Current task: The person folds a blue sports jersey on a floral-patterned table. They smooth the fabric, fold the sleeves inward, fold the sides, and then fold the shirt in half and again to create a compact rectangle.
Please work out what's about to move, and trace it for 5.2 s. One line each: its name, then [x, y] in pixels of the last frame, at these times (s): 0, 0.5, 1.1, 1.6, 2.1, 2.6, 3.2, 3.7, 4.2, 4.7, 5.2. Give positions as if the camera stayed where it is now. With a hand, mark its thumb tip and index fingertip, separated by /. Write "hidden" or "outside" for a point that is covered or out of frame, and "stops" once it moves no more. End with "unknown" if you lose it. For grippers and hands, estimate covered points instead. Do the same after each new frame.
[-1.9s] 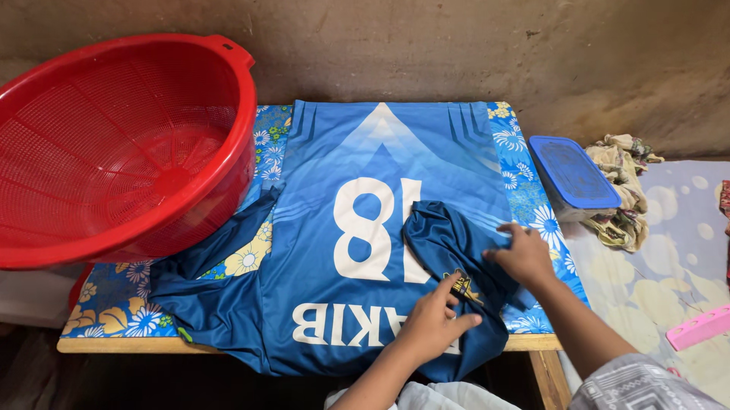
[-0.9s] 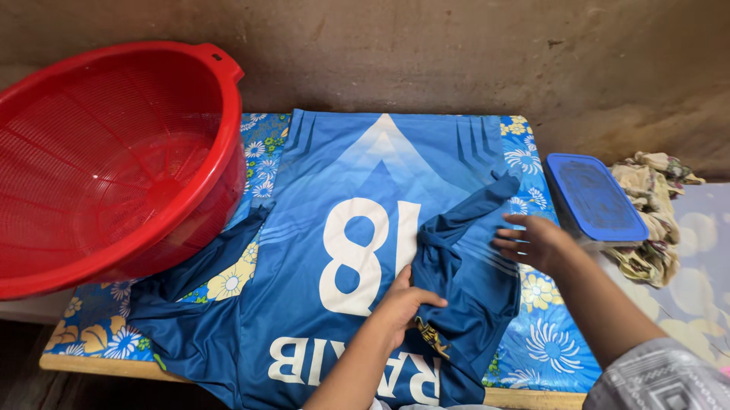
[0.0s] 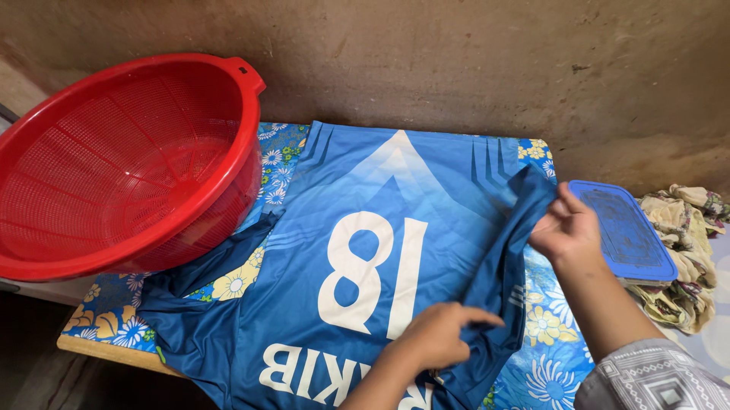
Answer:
blue sports jersey: [367, 269] [371, 270] [372, 268] [364, 254] [367, 262] [368, 268] [369, 274] [368, 273] stops
left hand: [457, 347]/[497, 321] [455, 314]/[451, 289] [487, 195]/[483, 187] [466, 140]/[468, 122] [448, 198]/[437, 176] [461, 259]/[441, 224] [470, 335]/[451, 289] [457, 382]/[464, 336] outside/[460, 400] outside outside
right hand: [560, 188]/[540, 186] [563, 180]/[544, 178] [505, 182]/[503, 170] [511, 143]/[517, 142] [496, 188]/[497, 180] [493, 213]/[495, 216] [500, 323]/[501, 330] [518, 349]/[522, 360] [533, 379]/[536, 373] stops

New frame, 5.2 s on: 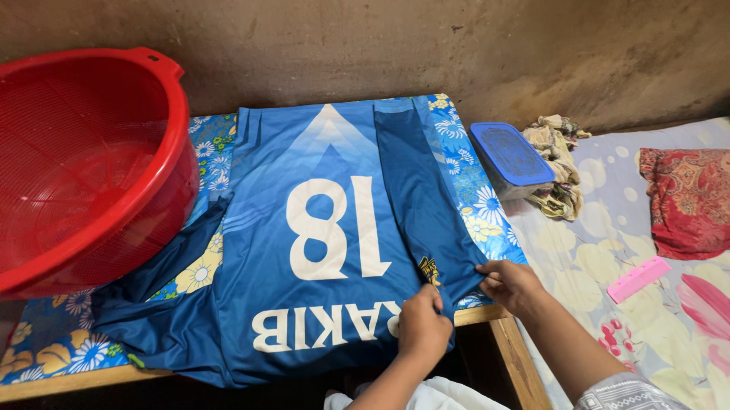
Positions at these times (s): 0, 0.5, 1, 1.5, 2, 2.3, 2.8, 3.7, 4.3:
left hand: [435, 318]/[435, 308] [450, 314]/[419, 309] [430, 293]/[415, 297] [407, 244]/[394, 245] [422, 223]/[404, 211] [416, 202]/[401, 203] [418, 192]/[411, 200] [408, 225]/[385, 214] [408, 278]/[414, 261]
right hand: [481, 268]/[479, 268] [425, 264]/[420, 245] [406, 278]/[414, 250] [421, 271]/[415, 274] [422, 151]/[419, 148] [411, 137]/[411, 126] [406, 124]/[410, 105] [366, 156]/[362, 138] [395, 193]/[394, 171]

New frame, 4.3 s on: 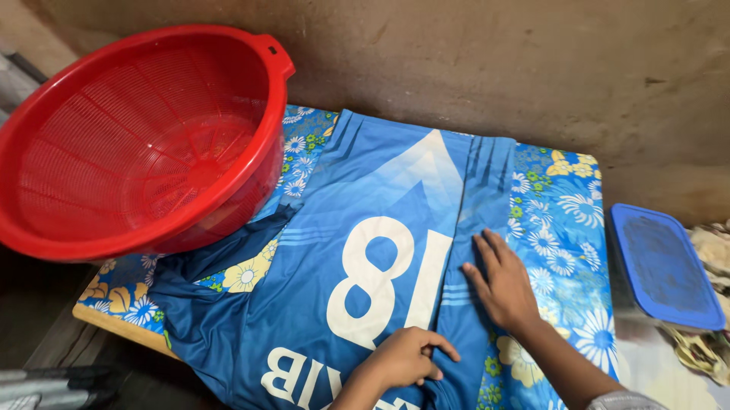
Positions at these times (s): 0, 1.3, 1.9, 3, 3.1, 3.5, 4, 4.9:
blue sports jersey: [381, 278] [378, 292] [371, 289] [359, 286] [360, 286] [350, 286] stops
left hand: [439, 381]/[457, 361] [351, 389]/[354, 359] [212, 329]/[190, 331] [238, 290]/[249, 286] [226, 287]/[237, 282] [166, 292]/[183, 273] [159, 314]/[172, 311] [135, 313]/[159, 304]
right hand: [469, 266]/[480, 236] outside/[451, 369] [439, 396]/[433, 367] [262, 386]/[285, 340] [258, 387]/[276, 344] [237, 386]/[257, 341] outside/[252, 397] [271, 384]/[260, 341]

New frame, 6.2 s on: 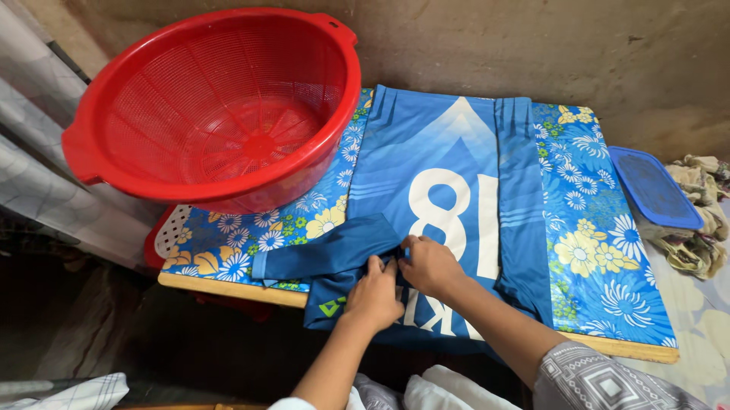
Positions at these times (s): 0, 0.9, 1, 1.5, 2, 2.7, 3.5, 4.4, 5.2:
blue sports jersey: [447, 214] [448, 211] [448, 212] [450, 213] [449, 220] [449, 222] [444, 218] [437, 210] [434, 203]
left hand: [397, 303]/[395, 260] [392, 305]/[399, 257] [394, 306]/[402, 265] [407, 294]/[400, 254] [412, 253]/[405, 243] [398, 239]/[352, 231] [344, 239]/[320, 242] [333, 220]/[322, 228] [338, 213]/[322, 215]
right hand: [404, 262]/[406, 247] [444, 224]/[433, 215] [451, 220]/[438, 219] [415, 238]/[417, 237] [482, 199]/[488, 193] [483, 177]/[466, 179] [465, 160]/[464, 150] [406, 118]/[402, 114] [404, 112]/[414, 106]

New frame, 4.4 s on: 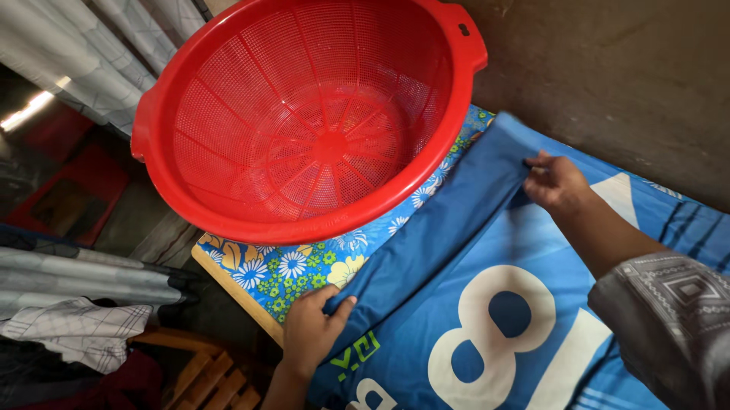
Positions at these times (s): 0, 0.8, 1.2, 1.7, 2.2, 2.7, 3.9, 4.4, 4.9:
blue sports jersey: [502, 333] [502, 322] [503, 322] [498, 327] [498, 349] [510, 365] [501, 362] [509, 351] [505, 354]
left hand: [352, 298]/[339, 298] [363, 291]/[343, 283] [363, 300]/[345, 287] [385, 365]/[373, 342] [347, 403]/[327, 366] [328, 409]/[322, 399] [341, 405]/[335, 402] outside outside/[335, 401]
right hand: [531, 159]/[529, 149] [534, 147]/[552, 145] [536, 147]/[560, 149] [512, 192]/[525, 198] [451, 316]/[442, 280] [450, 307]/[437, 287] [369, 345]/[354, 317] [344, 318]/[349, 305] [327, 314]/[333, 303]

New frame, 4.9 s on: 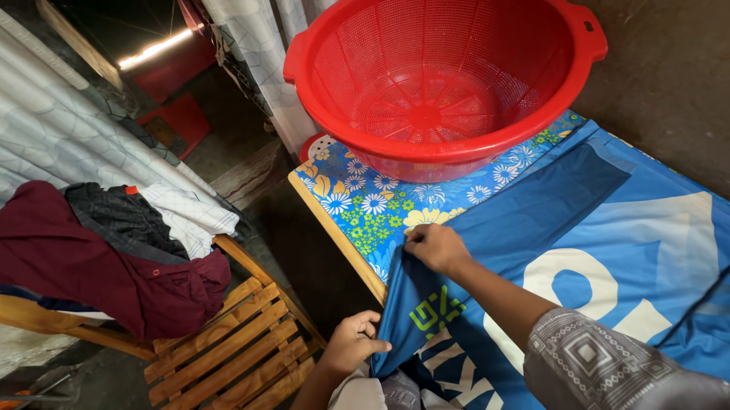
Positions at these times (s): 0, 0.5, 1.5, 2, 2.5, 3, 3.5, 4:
blue sports jersey: [561, 310] [557, 308] [553, 305] [560, 299] [550, 292] [548, 304] [558, 334] [564, 339]
left hand: [388, 345]/[386, 324] [400, 298]/[382, 266] [420, 261]/[391, 262] [416, 252]/[394, 264] [410, 254]/[401, 254] [430, 291]/[436, 270] [469, 360]/[482, 339] [459, 388]/[482, 361]
right hand: [403, 245]/[407, 240] [477, 244]/[488, 222] [562, 171]/[565, 157] [567, 159]/[566, 155] [523, 158]/[541, 163] [568, 178]/[575, 175] [622, 239]/[630, 236] [665, 227]/[689, 218]

